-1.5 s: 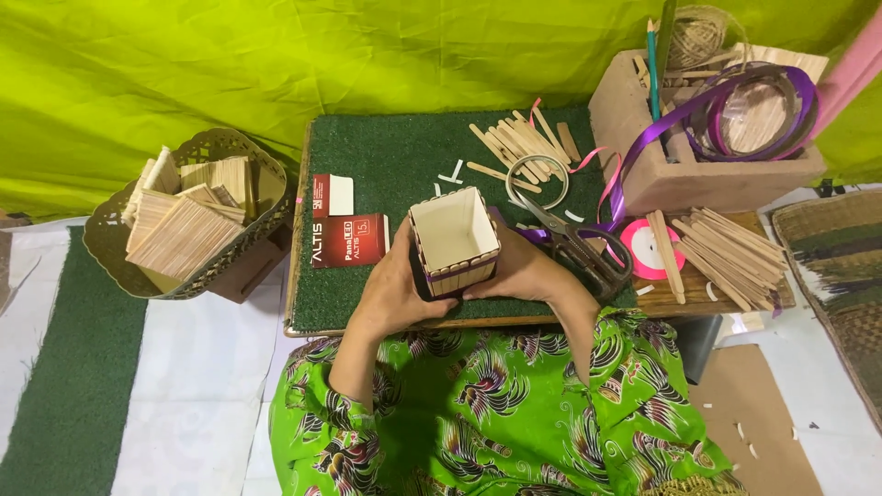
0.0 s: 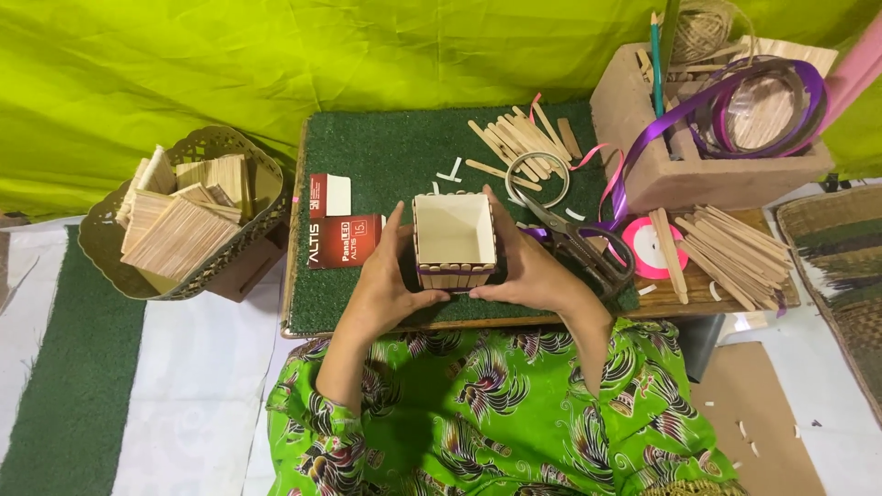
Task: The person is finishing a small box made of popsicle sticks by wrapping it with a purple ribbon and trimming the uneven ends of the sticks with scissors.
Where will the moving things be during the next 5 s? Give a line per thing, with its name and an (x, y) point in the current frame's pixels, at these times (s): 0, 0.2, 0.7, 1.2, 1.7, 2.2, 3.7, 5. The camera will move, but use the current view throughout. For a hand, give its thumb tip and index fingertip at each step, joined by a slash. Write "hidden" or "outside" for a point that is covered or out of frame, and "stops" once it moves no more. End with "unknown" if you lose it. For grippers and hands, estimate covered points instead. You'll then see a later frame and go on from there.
left hand: (447, 303)/(400, 203) (449, 306)/(405, 202) (458, 305)/(410, 193) (450, 294)/(410, 189) (358, 254)/(394, 189) (378, 244)/(409, 191) (397, 283)/(393, 212) (474, 308)/(393, 220)
right hand: (471, 303)/(484, 188) (470, 305)/(483, 187) (468, 307)/(495, 173) (472, 291)/(504, 163) (532, 247)/(495, 180) (519, 233)/(482, 184) (542, 196)/(470, 172) (536, 228)/(474, 191)

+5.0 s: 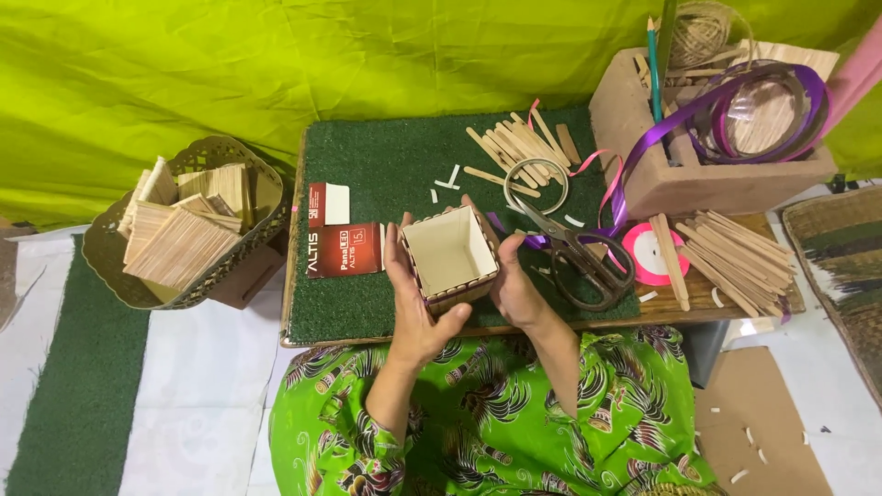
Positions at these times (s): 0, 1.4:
left hand: (472, 312)/(390, 225) (445, 302)/(379, 209)
right hand: (533, 231)/(471, 194) (462, 305)/(470, 180)

